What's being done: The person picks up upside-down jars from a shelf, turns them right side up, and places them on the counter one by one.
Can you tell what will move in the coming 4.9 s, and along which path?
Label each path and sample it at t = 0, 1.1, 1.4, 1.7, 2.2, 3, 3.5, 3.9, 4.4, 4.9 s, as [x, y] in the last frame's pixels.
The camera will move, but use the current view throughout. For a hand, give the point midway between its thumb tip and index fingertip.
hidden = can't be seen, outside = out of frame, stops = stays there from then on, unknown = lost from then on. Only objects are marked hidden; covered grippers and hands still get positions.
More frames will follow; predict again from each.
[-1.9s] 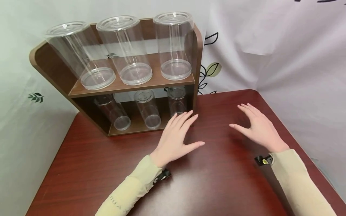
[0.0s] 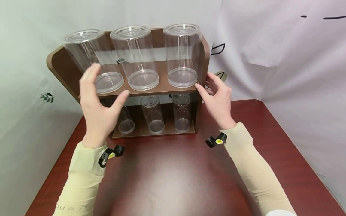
large clear plastic jar with lid: [97, 61] [97, 60] [87, 49] [85, 53] [79, 66] [137, 119] [155, 131] [163, 136] [168, 134] [177, 135]
left hand: [109, 76] [73, 41] [62, 30] unknown
right hand: [198, 77] [197, 78] [197, 78] [198, 78] [198, 78] [197, 78] [198, 78] [200, 90] [198, 121] [195, 142]

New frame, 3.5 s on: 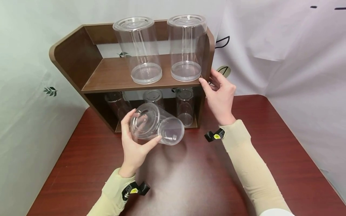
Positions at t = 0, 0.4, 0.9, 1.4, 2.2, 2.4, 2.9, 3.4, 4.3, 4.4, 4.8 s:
large clear plastic jar with lid: [158, 126] [165, 131] [171, 128] [180, 130] [194, 128] [197, 128] [217, 127] [224, 125] [227, 121] [228, 118] [227, 106]
left hand: [144, 124] [150, 126] [154, 127] [160, 128] [171, 133] [174, 136] [141, 121] [95, 100] [67, 65] [63, 65] [62, 66]
right hand: [202, 72] [204, 84] [201, 116] [198, 137] [210, 126] [216, 123] [226, 117] [232, 115] [236, 110] [237, 107] [234, 94]

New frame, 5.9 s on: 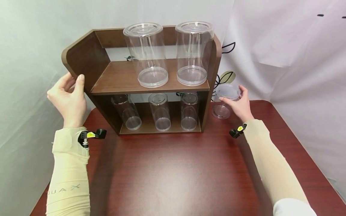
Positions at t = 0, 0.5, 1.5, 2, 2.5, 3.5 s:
right hand: [231, 90] [235, 78] [243, 60] [217, 69] [179, 80] [150, 45]

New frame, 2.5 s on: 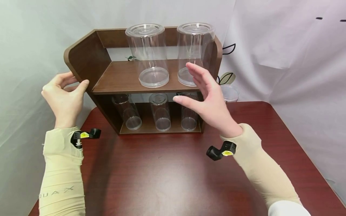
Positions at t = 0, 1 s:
right hand: [180, 80] [152, 45]

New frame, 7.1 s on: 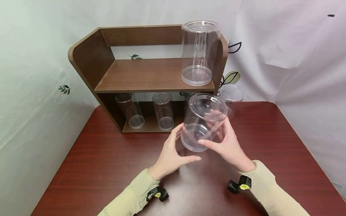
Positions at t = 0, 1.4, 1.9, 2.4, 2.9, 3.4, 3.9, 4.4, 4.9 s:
large clear plastic jar with lid: [202, 122] [170, 122] [148, 128] [121, 129] [96, 129] [96, 130] [96, 128] stops
left hand: [189, 141] [146, 126] [130, 125] [106, 123] [83, 121] [81, 122] [80, 120] [67, 111] [87, 102]
right hand: [204, 127] [227, 78] [218, 71] stops

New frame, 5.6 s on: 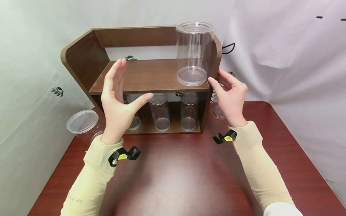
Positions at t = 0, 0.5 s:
left hand: [133, 77] [156, 49]

